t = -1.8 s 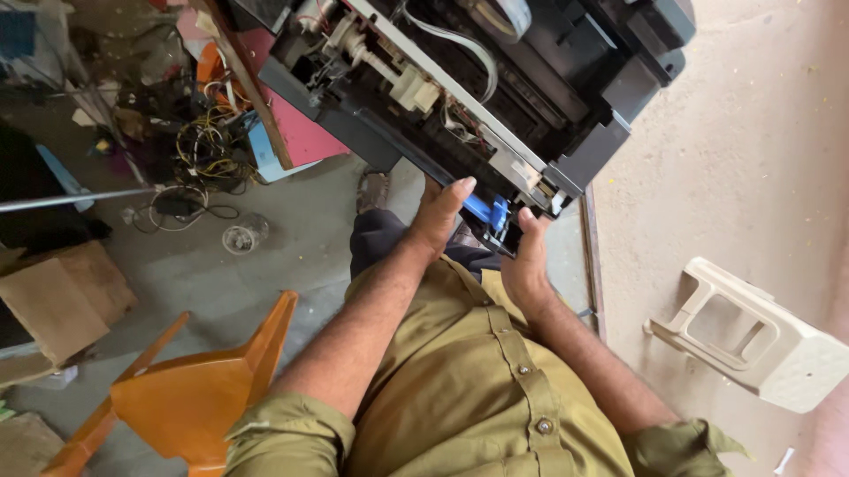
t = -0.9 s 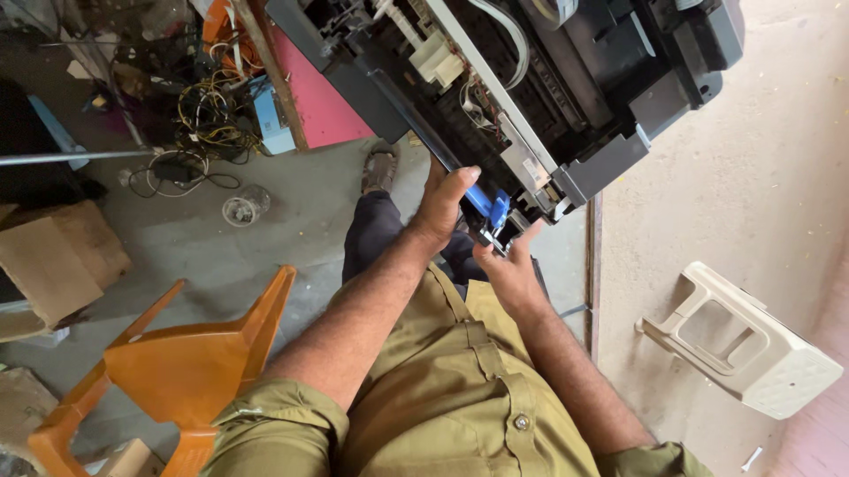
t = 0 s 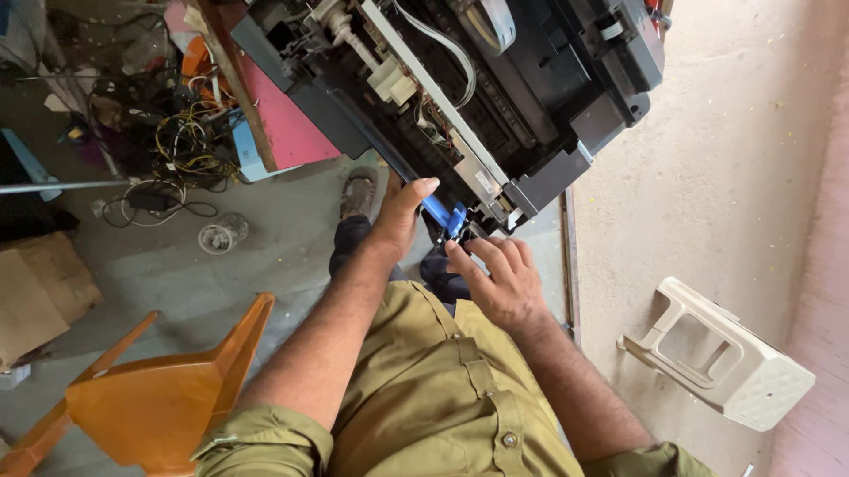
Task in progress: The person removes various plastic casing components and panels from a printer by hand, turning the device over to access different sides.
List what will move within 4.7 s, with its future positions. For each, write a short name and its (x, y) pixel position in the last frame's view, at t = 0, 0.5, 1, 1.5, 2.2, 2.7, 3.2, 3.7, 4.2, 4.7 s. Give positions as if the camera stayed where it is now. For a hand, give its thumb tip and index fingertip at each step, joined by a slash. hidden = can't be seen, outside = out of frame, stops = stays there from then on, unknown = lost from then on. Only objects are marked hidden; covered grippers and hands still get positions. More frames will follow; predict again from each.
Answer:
dark grey opened printer: (451, 73) (440, 71) (455, 57) (452, 65) (451, 66) (465, 60) (459, 62) (465, 54) (462, 46) (455, 23)
dark grey plastic side panel: (560, 170) (546, 173) (566, 170) (571, 166) (575, 164) (574, 169) (572, 175) (568, 184) (547, 223) (535, 239)
left hand: (429, 184)/(421, 143) (421, 185)/(418, 154) (442, 184)/(444, 175) (449, 184)/(448, 156) (444, 184)/(440, 146) (442, 181)/(441, 149) (440, 182)/(443, 155) (446, 186)/(443, 151) (434, 177)/(444, 165) (407, 148)/(421, 158)
right hand: (447, 266)/(446, 242) (446, 277)/(457, 241) (551, 223)/(516, 211) (539, 228)/(511, 216) (516, 187)/(488, 175) (527, 193)/(479, 180) (507, 188)/(472, 185) (585, 188)/(565, 167) (568, 223)/(541, 207) (580, 247)/(540, 217)

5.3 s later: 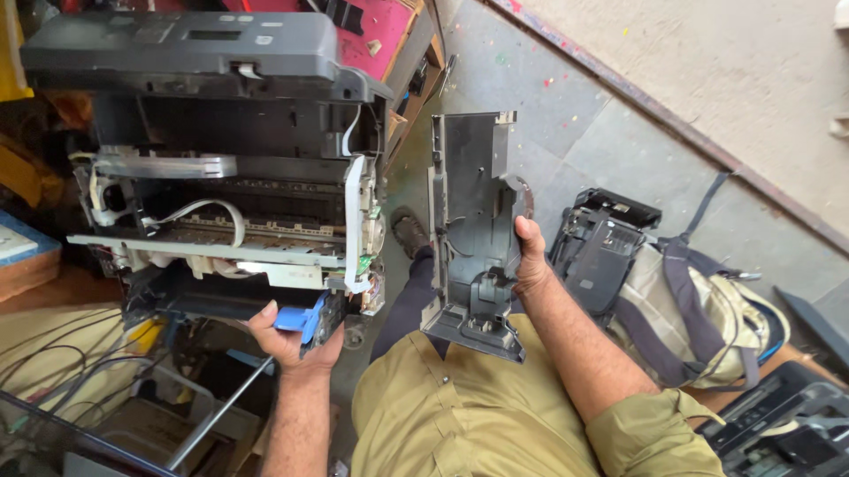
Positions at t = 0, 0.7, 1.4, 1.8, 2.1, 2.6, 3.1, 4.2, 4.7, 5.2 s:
dark grey opened printer: (225, 179) (259, 165) (269, 168) (252, 169) (248, 167) (238, 164) (233, 170) (244, 172) (246, 172) (261, 159)
dark grey plastic side panel: (475, 236) (454, 235) (458, 229) (471, 227) (467, 232) (449, 246) (459, 244) (427, 218) (425, 221) (450, 222)
left hand: (268, 306)/(284, 254) (275, 309)/(294, 253) (279, 311)/(308, 256) (279, 313)/(310, 259) (283, 308)/(307, 263) (290, 304)/(313, 261) (292, 309)/(309, 269) (302, 302)/(321, 263) (308, 300)/(341, 271) (321, 344)/(312, 330)
right hand: (521, 220)/(472, 205) (494, 228)/(442, 206) (492, 227)/(440, 200) (505, 202)/(458, 194) (499, 202)/(451, 208) (484, 234)/(444, 215) (497, 231)/(452, 214) (439, 212)/(441, 161) (431, 221)/(446, 159) (454, 254)/(462, 187)

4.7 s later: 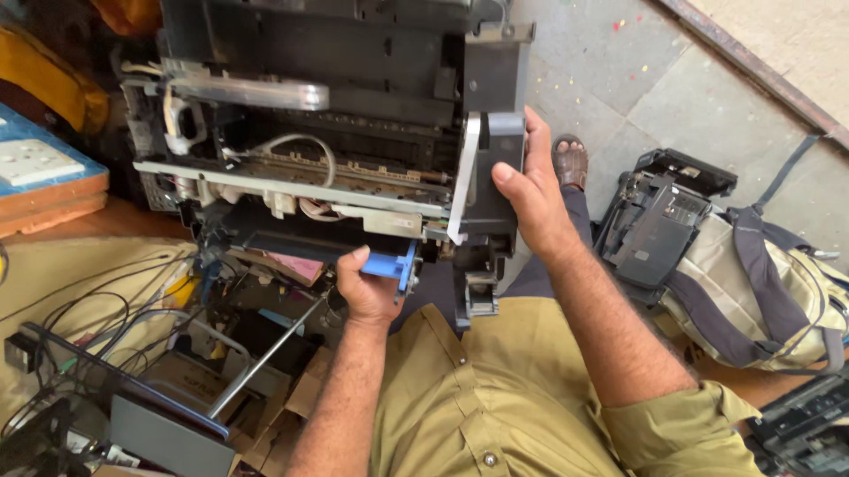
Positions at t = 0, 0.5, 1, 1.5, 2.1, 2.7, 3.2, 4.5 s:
dark grey opened printer: (305, 113) (320, 98) (322, 116) (324, 114) (311, 114) (306, 115) (310, 116) (295, 89)
dark grey plastic side panel: (492, 172) (516, 175) (521, 193) (521, 188) (527, 174) (543, 170) (500, 169) (482, 158)
left hand: (361, 250)/(392, 223) (377, 294)/(366, 280) outside (467, 2)/outside (441, 3)/outside outside (450, 7)/outside (433, 24)/outside
right hand: (503, 170)/(518, 105) (523, 208)/(529, 137) (525, 227)/(537, 147) (532, 229)/(537, 146) (561, 173)/(521, 136) (573, 182)/(536, 140) (498, 192)/(534, 111) (508, 197)/(513, 155)

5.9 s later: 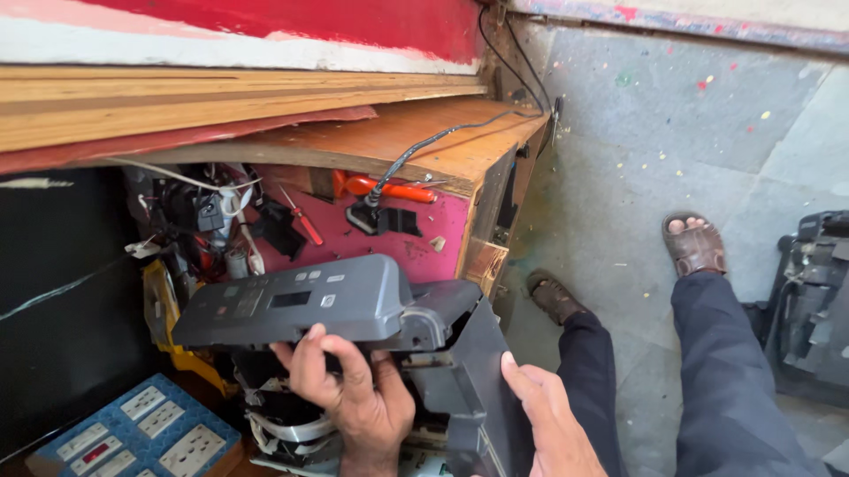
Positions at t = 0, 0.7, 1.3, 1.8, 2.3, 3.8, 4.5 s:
dark grey opened printer: (325, 371) (324, 422) (284, 443) (297, 412) hidden (264, 405) (298, 354)
dark grey plastic side panel: (475, 404) (458, 402) (450, 415) (450, 386) (435, 411) (430, 408) (483, 375)
left hand: (378, 350)/(332, 328) (361, 334)/(316, 309) (327, 340)/(268, 328) (333, 314)/(292, 297) unknown
right hand: (480, 457)/(511, 365) (449, 442)/(493, 335) (437, 455)/(474, 334) outside/(472, 377) outside/(455, 395) (437, 449)/(451, 329) (528, 390)/(504, 345)

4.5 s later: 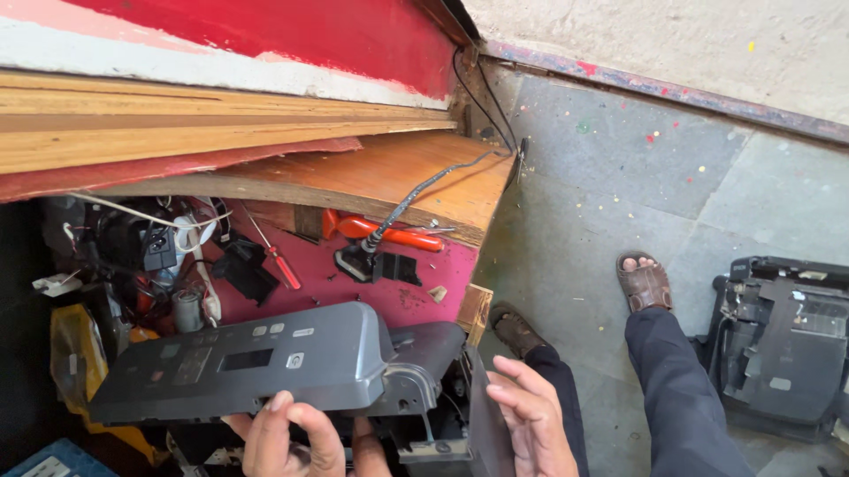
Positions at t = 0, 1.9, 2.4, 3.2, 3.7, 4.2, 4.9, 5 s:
dark grey opened printer: (279, 411) hidden hidden (259, 451) outside outside (236, 475) (239, 473)
dark grey plastic side panel: (475, 427) (434, 435) (426, 437) (431, 475) outside (419, 470) (438, 461) (483, 412)
right hand: (524, 445)/(494, 393) (445, 406)/(447, 384) (429, 430)/(448, 407) outside/(457, 373) outside/(436, 384) outside/(430, 377) outside/(486, 441) outside/(495, 435)

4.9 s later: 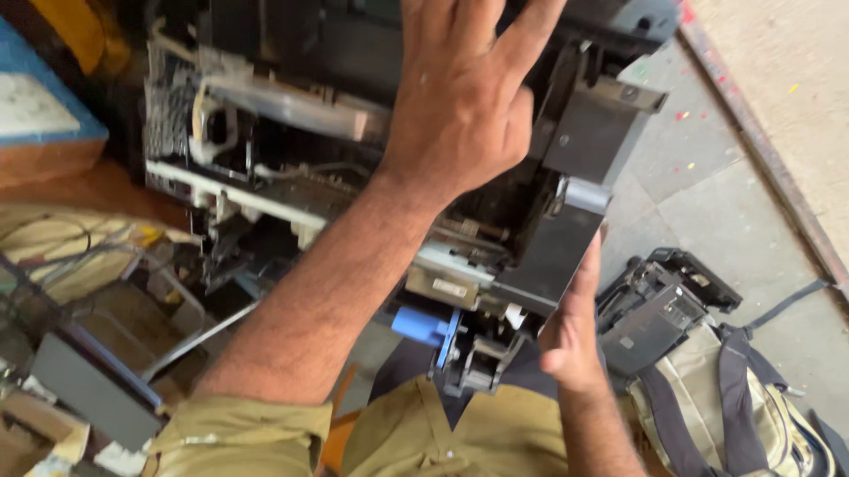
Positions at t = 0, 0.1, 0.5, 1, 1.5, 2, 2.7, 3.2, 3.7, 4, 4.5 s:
dark grey opened printer: (365, 126) (362, 129) (373, 133) (386, 137) (378, 136) (405, 121) (519, 68) (528, 54) (553, 50) (512, 75) (409, 82)
dark grey plastic side panel: (568, 219) (574, 222) (585, 218) (580, 224) (559, 231) (528, 237) (564, 204) (532, 213) (489, 229) (475, 245) (521, 252)
left hand: (486, 71)/outside (491, 71)/outside (498, 77)/(562, 2) (503, 94)/(571, 16) (496, 98)/(566, 17) (493, 111)/outside (570, 167)/(551, 14) (518, 170)/outside (589, 136)/outside (575, 125)/outside (547, 112)/outside
right hand: (552, 365)/(597, 232) (502, 338)/(548, 254) (516, 337)/(554, 278) (475, 420)/(570, 278) (425, 384)/(502, 271) (548, 307)/(576, 214) (579, 266)/(590, 184) (581, 219)/(505, 196) (549, 218)/(490, 214) (532, 236)/(471, 240) (537, 240)/(488, 235)

